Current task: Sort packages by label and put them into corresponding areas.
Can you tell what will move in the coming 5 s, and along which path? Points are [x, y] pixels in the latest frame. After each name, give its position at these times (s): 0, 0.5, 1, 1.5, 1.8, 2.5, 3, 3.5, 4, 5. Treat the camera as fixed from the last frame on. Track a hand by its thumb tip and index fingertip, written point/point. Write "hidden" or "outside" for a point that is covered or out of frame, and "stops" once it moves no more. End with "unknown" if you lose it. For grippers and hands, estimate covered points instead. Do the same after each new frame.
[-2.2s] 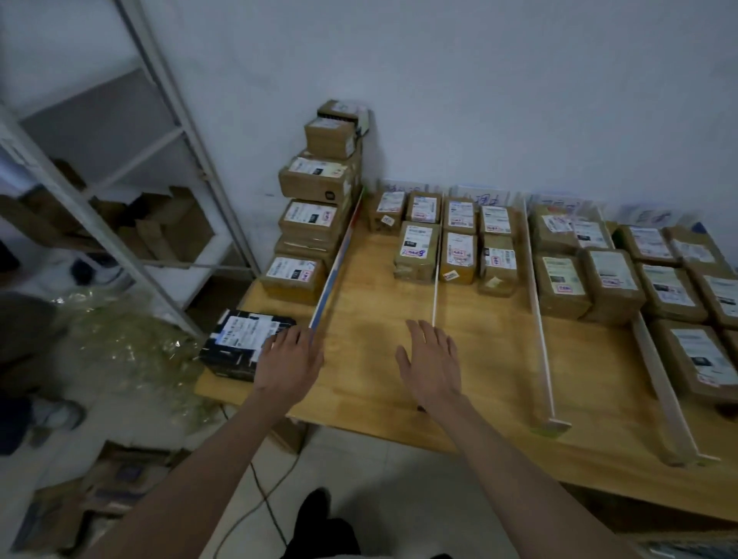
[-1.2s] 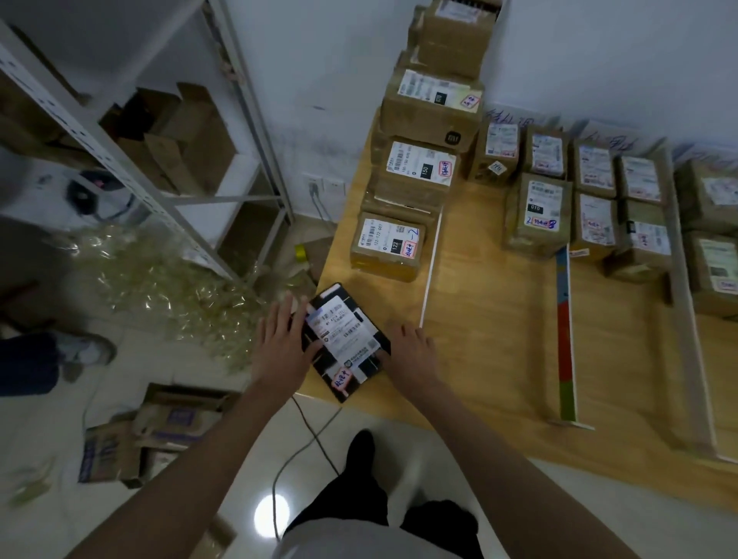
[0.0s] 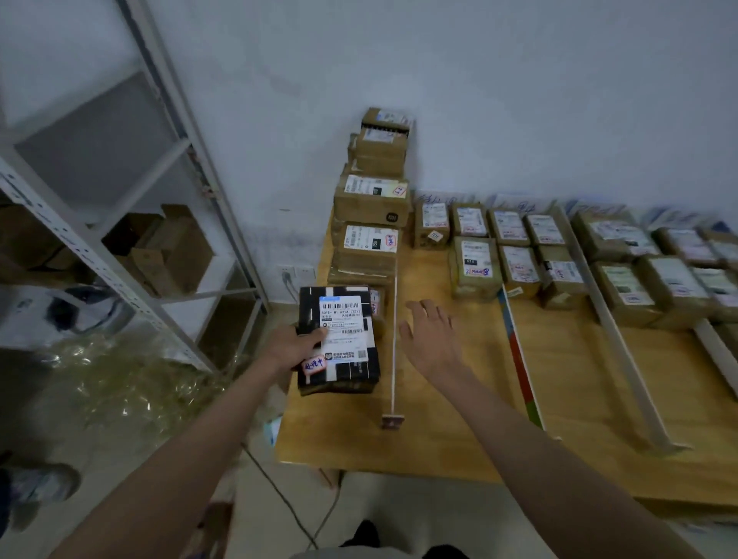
black taped parcel with white label: [338, 339] [445, 332] [579, 370] [628, 364] [613, 346] [590, 328] stops
left hand: [328, 330]/[322, 343] [436, 316]/[419, 331] [572, 354]/[545, 368] [624, 351]/[596, 370] [612, 333]/[594, 349] [592, 317]/[580, 329] [606, 294]/[576, 289] [585, 339]/[556, 316] [468, 351]/[441, 337] [347, 318]/[335, 309]
right hand: [404, 320]/[409, 304] [519, 329]/[527, 311] [664, 375]/[668, 354] [724, 377]/[722, 359] [711, 344]/[710, 330] [690, 332]/[688, 322] [698, 312]/[698, 300] [673, 338]/[671, 318] [563, 330]/[561, 308] [389, 312]/[380, 290]

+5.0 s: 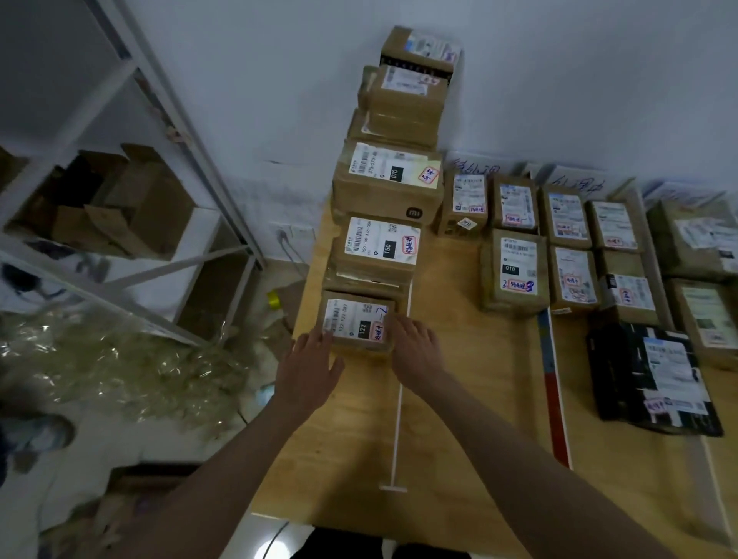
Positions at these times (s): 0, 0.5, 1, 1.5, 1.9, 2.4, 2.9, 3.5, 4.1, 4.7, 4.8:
small brown parcel labeled 122: [356, 324] [345, 345] [342, 352] [347, 337] [404, 350] [544, 400] [649, 438] [610, 361] [585, 348] [590, 352] [590, 352]
left hand: [342, 355]/[329, 335] [318, 351]/[315, 325] [319, 351]/[316, 316] [301, 325]/[294, 305] [363, 336]/[353, 317] [500, 389]/[480, 357] [591, 454]/[560, 412] [568, 369]/[544, 342] [560, 352]/[529, 331] [561, 352]/[539, 330] [567, 351]/[546, 325]
right hand: [398, 347]/[389, 313] [359, 370]/[365, 361] [348, 375]/[355, 372] [360, 355]/[364, 355] [427, 371]/[424, 375] [589, 436]/[573, 423] [708, 480]/[687, 464] [646, 376]/[641, 390] [609, 351]/[611, 366] [643, 356]/[648, 356] [661, 356]/[663, 348]

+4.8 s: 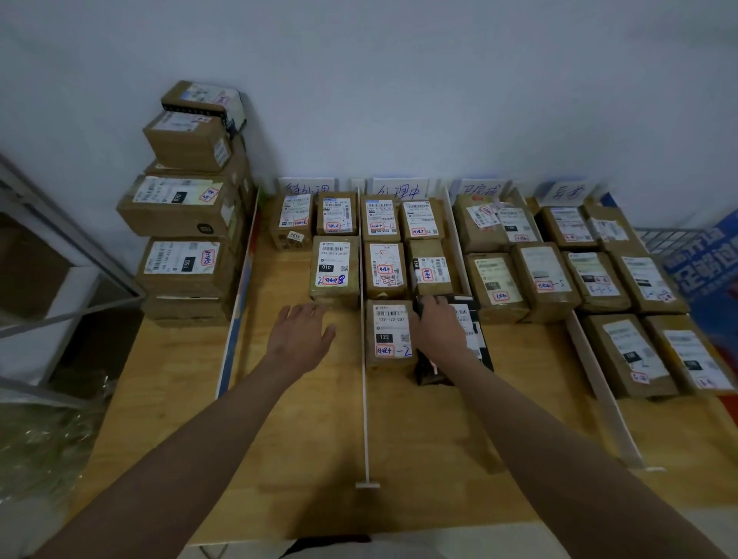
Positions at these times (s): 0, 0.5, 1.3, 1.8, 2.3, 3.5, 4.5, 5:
long brown parcel labeled 070: [180, 204] [180, 204] [180, 204] [180, 204] [176, 203] [163, 269] [366, 354] [601, 515]
left hand: [332, 322]/[323, 305] [275, 367]/[260, 339] [97, 294]/[92, 273] [100, 198]/[96, 190] [141, 198]/[131, 202] [138, 218]/[144, 191] [301, 331]/[305, 305] [507, 473]/[493, 425]
right hand: [412, 311]/[421, 306] [381, 345]/[393, 318] [212, 277]/[234, 261] [196, 195]/[225, 191] [204, 202]/[223, 204] [160, 270]/[183, 281] [374, 365]/[383, 373] [641, 548]/[626, 552]

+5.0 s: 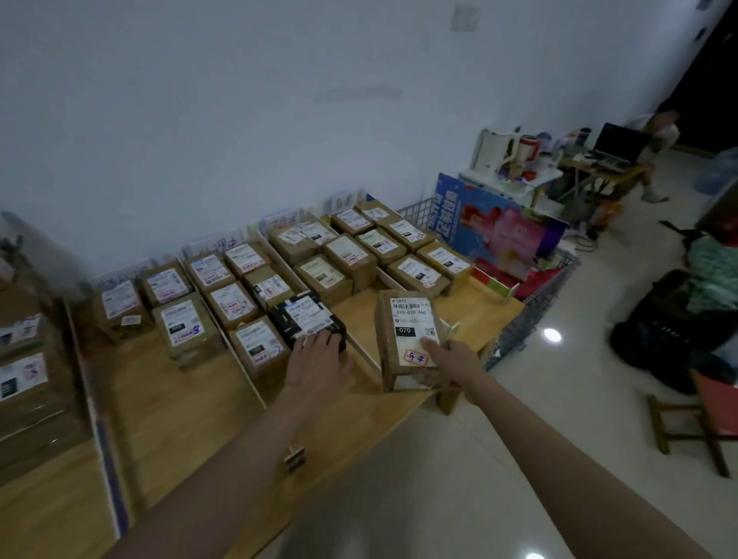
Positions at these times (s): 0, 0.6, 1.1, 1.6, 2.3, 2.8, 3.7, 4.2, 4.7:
long brown parcel labeled 070: [409, 340] [483, 311] [494, 292] [489, 289] [487, 294] [488, 291] [484, 285] stops
left hand: [354, 349]/[339, 335] [433, 307]/[419, 306] [447, 277]/[433, 274] [462, 282]/[446, 280] [478, 302]/[462, 303] [509, 307]/[474, 290] [482, 281]/[461, 276] [415, 278]/[389, 280] [327, 362]/[291, 366]
right hand: [425, 337]/[431, 351] [495, 308]/[498, 316] [503, 289]/[506, 296] [502, 288]/[505, 296] [501, 294]/[501, 293] [509, 307]/[500, 287] [493, 268]/[485, 262] [438, 246]/[429, 244] [361, 307]/[349, 297]

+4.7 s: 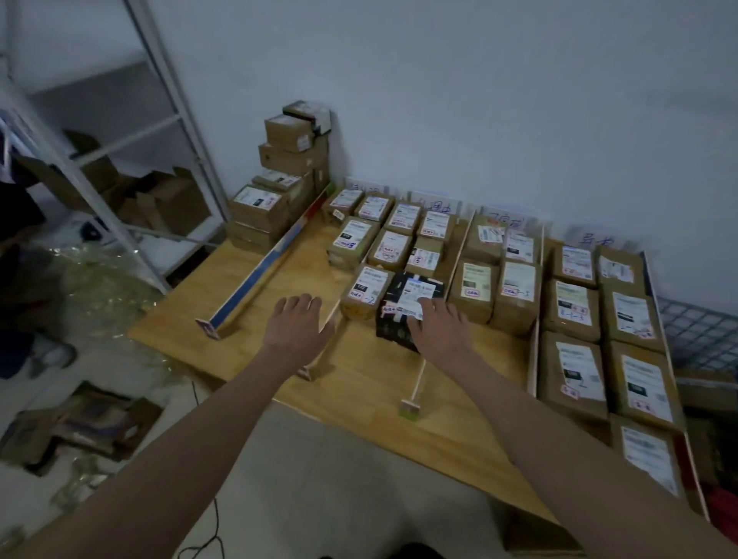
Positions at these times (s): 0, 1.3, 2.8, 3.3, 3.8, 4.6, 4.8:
small brown parcel labeled 160: [258, 205] [258, 205] [240, 211] [242, 216] [289, 222] [324, 232] [324, 230]
left hand: [334, 318]/[318, 298] [221, 205]/[217, 200] [235, 208]/[235, 216] [234, 209]/[237, 214] [282, 214]/[280, 228] [319, 228]/[315, 238] [319, 227]/[316, 229]
right hand: [411, 313]/[420, 299] [279, 208]/[292, 208] [242, 211]/[252, 219] [266, 212]/[280, 211] [322, 222]/[336, 219] [357, 230]/[367, 227] [359, 232]/[367, 228]

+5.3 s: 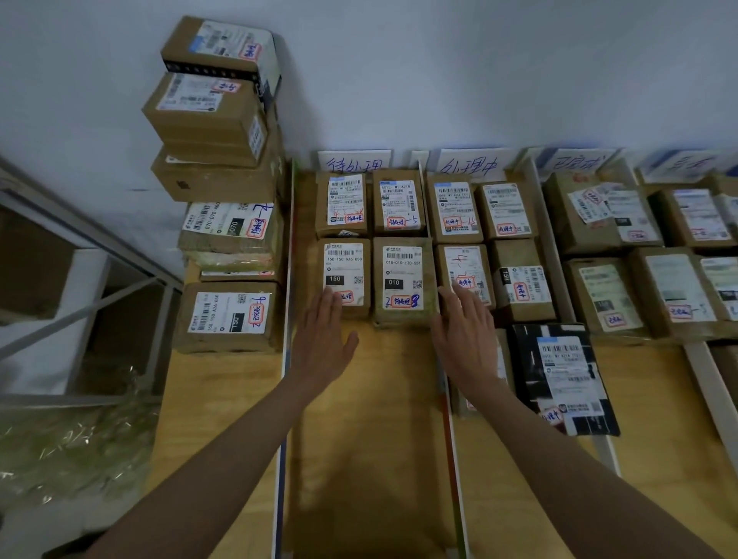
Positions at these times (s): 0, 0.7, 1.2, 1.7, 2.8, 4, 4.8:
small brown box with barcode label and red sticker: [205, 114] [205, 114] [205, 114] [206, 114] [260, 285] [670, 523] outside
left hand: [354, 329]/[334, 294] [279, 344]/[263, 312] [161, 259]/[137, 223] [156, 117]/[139, 107] [218, 253]/[224, 230] [611, 507]/[588, 442] outside
right hand: [435, 309]/[443, 289] [375, 319]/[384, 290] [279, 245]/[291, 215] [230, 122]/[249, 109] [250, 270]/[268, 270] outside/[722, 531] outside

